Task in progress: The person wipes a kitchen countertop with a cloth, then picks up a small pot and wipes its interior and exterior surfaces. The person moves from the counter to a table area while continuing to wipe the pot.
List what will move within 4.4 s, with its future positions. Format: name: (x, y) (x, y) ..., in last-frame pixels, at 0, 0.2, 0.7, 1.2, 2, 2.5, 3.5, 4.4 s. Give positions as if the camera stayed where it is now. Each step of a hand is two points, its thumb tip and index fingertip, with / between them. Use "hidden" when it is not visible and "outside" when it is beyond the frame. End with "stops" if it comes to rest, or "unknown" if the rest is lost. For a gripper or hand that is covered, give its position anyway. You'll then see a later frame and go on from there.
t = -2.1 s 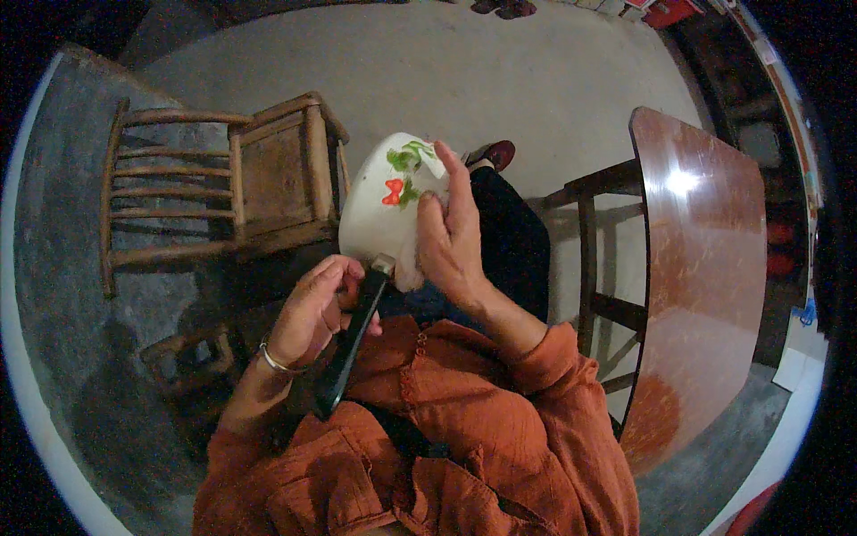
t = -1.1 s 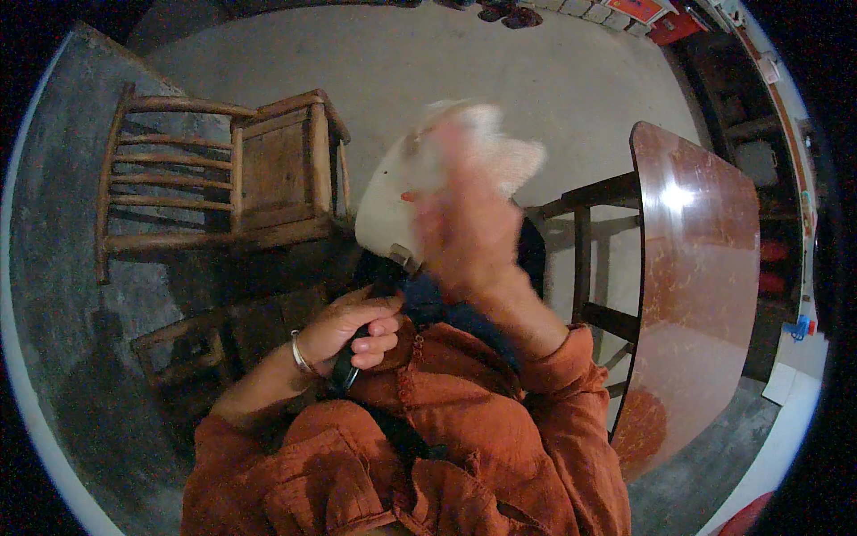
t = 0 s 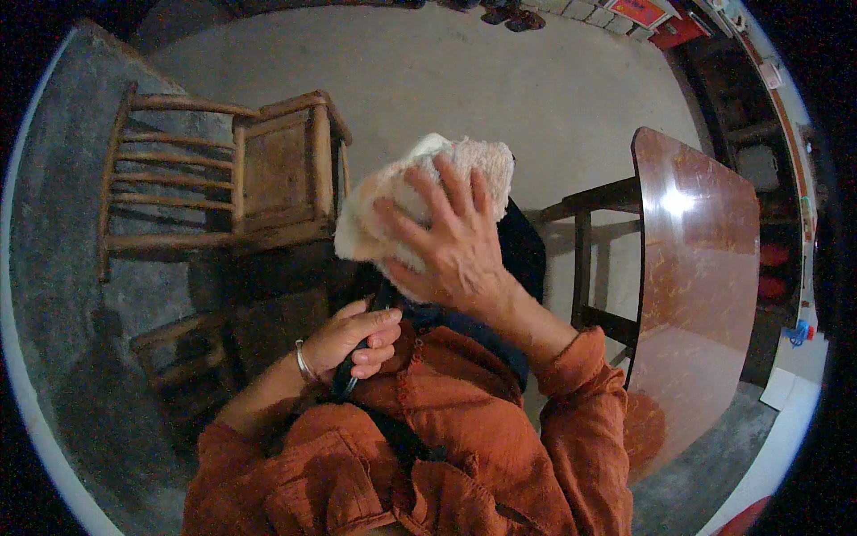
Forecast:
white enamel saucepan with fruit pattern: (408, 221) (410, 214) (398, 229) (400, 236) (388, 256) (408, 237) (399, 241) (414, 228)
white and peach cloth: (422, 194) (420, 166) (429, 187) (425, 190) (413, 194) (476, 198) (416, 180) (471, 158)
left hand: (394, 313)/(383, 326) (396, 305)/(387, 316) (396, 308)/(380, 321) (385, 316)/(380, 324) (373, 311)/(369, 278) (369, 320)/(370, 293) (375, 311)/(373, 279) (377, 311)/(377, 280)
right hand: (393, 255)/(386, 202) (425, 171)/(429, 138) (412, 230)/(399, 197) (393, 257)/(378, 230) (396, 245)/(385, 207) (467, 185)/(452, 186) (401, 231)/(398, 190) (478, 166)/(466, 166)

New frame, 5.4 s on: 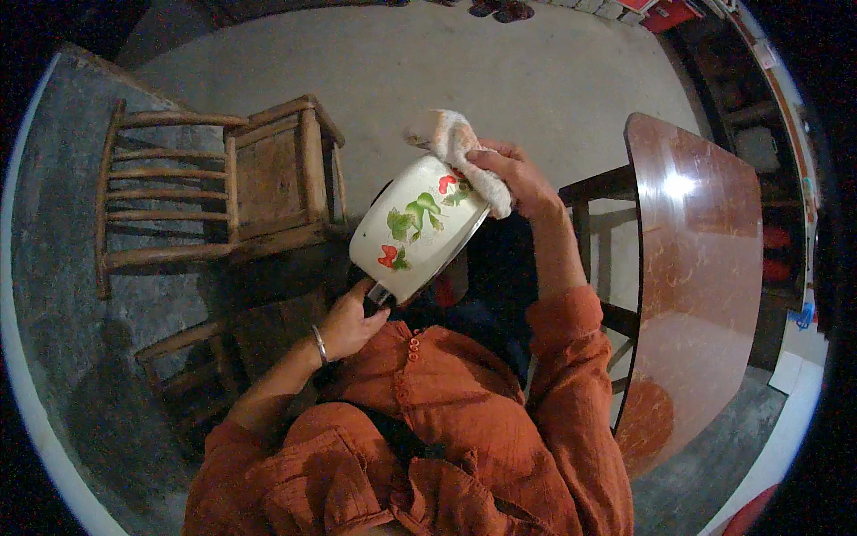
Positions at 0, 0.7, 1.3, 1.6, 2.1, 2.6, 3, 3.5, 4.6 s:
white enamel saucepan with fruit pattern: (416, 228) (421, 234) (408, 251) (424, 231) (433, 229) (418, 240) (407, 248) (424, 231) (404, 242)
white and peach cloth: (462, 154) (451, 165) (426, 204) (464, 165) (483, 181) (432, 214) (427, 191) (473, 157) (414, 186)
left hand: (386, 310)/(384, 281) (392, 314)/(394, 287) (401, 315)/(396, 287) (398, 312)/(395, 284) (396, 314)/(395, 285) (398, 317)/(397, 285) (398, 310)/(396, 282) (387, 308)/(378, 283) (383, 293)/(367, 310)
right hand: (471, 157)/(457, 155) (462, 188)/(460, 165) (417, 263)/(401, 227) (472, 168)/(461, 158) (488, 179)/(468, 186) (409, 284)/(402, 247) (416, 249)/(409, 210) (481, 166)/(461, 168) (412, 236)/(401, 196)

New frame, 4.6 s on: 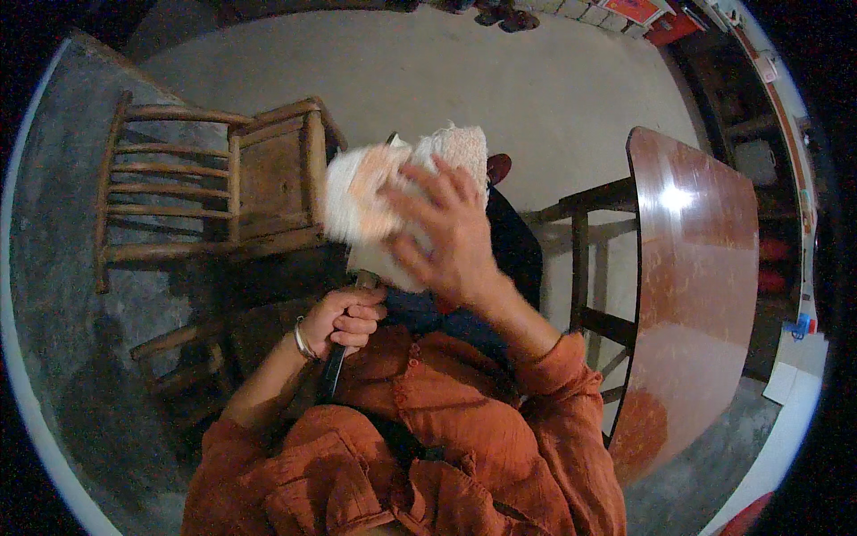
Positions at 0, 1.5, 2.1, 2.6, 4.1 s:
white enamel saucepan with fruit pattern: (395, 241) (394, 231) (422, 224) (407, 217) (416, 214)
white and peach cloth: (406, 185) (402, 179) (451, 157) (406, 207) (414, 211)
left hand: (373, 292)/(357, 309) (373, 290)/(369, 295) (385, 311)/(386, 308) (372, 292)/(372, 302) (380, 293)/(374, 307)
right hand: (403, 235)/(392, 195) (405, 210)/(397, 187) (467, 154)/(436, 158) (400, 279)/(382, 249) (405, 285)/(388, 258)

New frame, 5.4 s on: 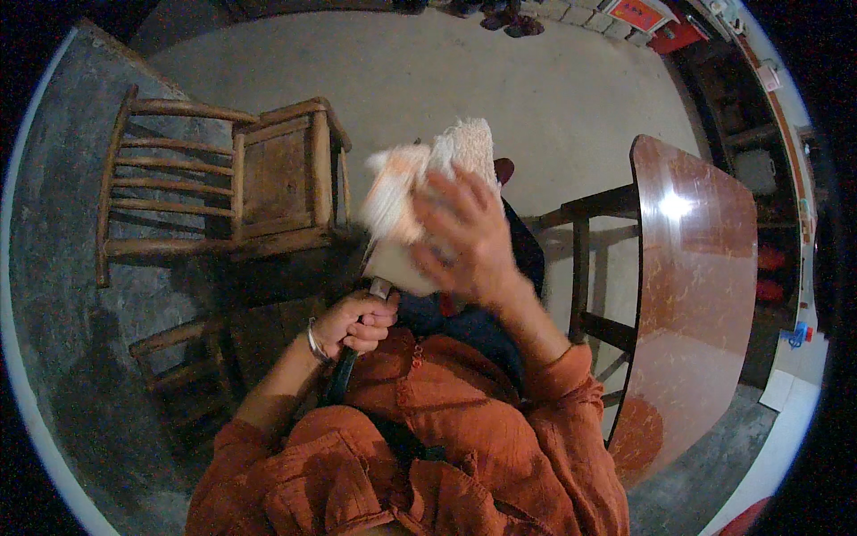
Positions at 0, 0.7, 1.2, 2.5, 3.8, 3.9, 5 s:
white enamel saucepan with fruit pattern: (408, 244) (422, 226) (412, 240) (420, 207) (424, 207) (419, 207) (419, 228)
white and peach cloth: (428, 181) (443, 149) (434, 176) (414, 210) (421, 217) (419, 226) (432, 149)
right hand: (421, 242)/(419, 204) (446, 147)/(438, 149) (423, 232)/(427, 195) (398, 283)/(386, 255) (404, 289)/(392, 266) (401, 301)/(385, 281) (436, 184)/(438, 161)

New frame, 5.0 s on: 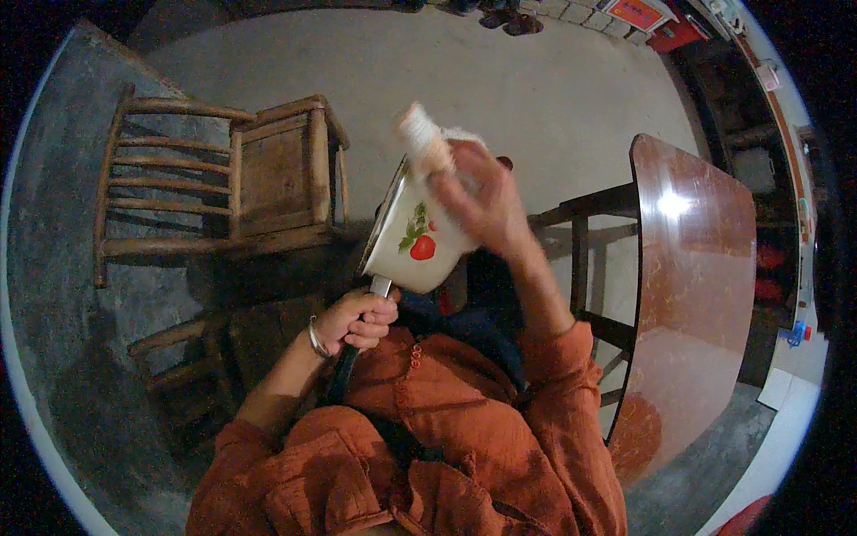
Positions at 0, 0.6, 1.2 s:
white enamel saucepan with fruit pattern: (420, 228) (403, 239) (423, 222)
white and peach cloth: (434, 150) (411, 178) (448, 145)
left hand: (387, 306)/(379, 307) (386, 295)/(364, 304) (373, 291)/(394, 307)
right hand: (438, 184)/(440, 161) (414, 225)/(403, 192) (463, 159)/(447, 156)

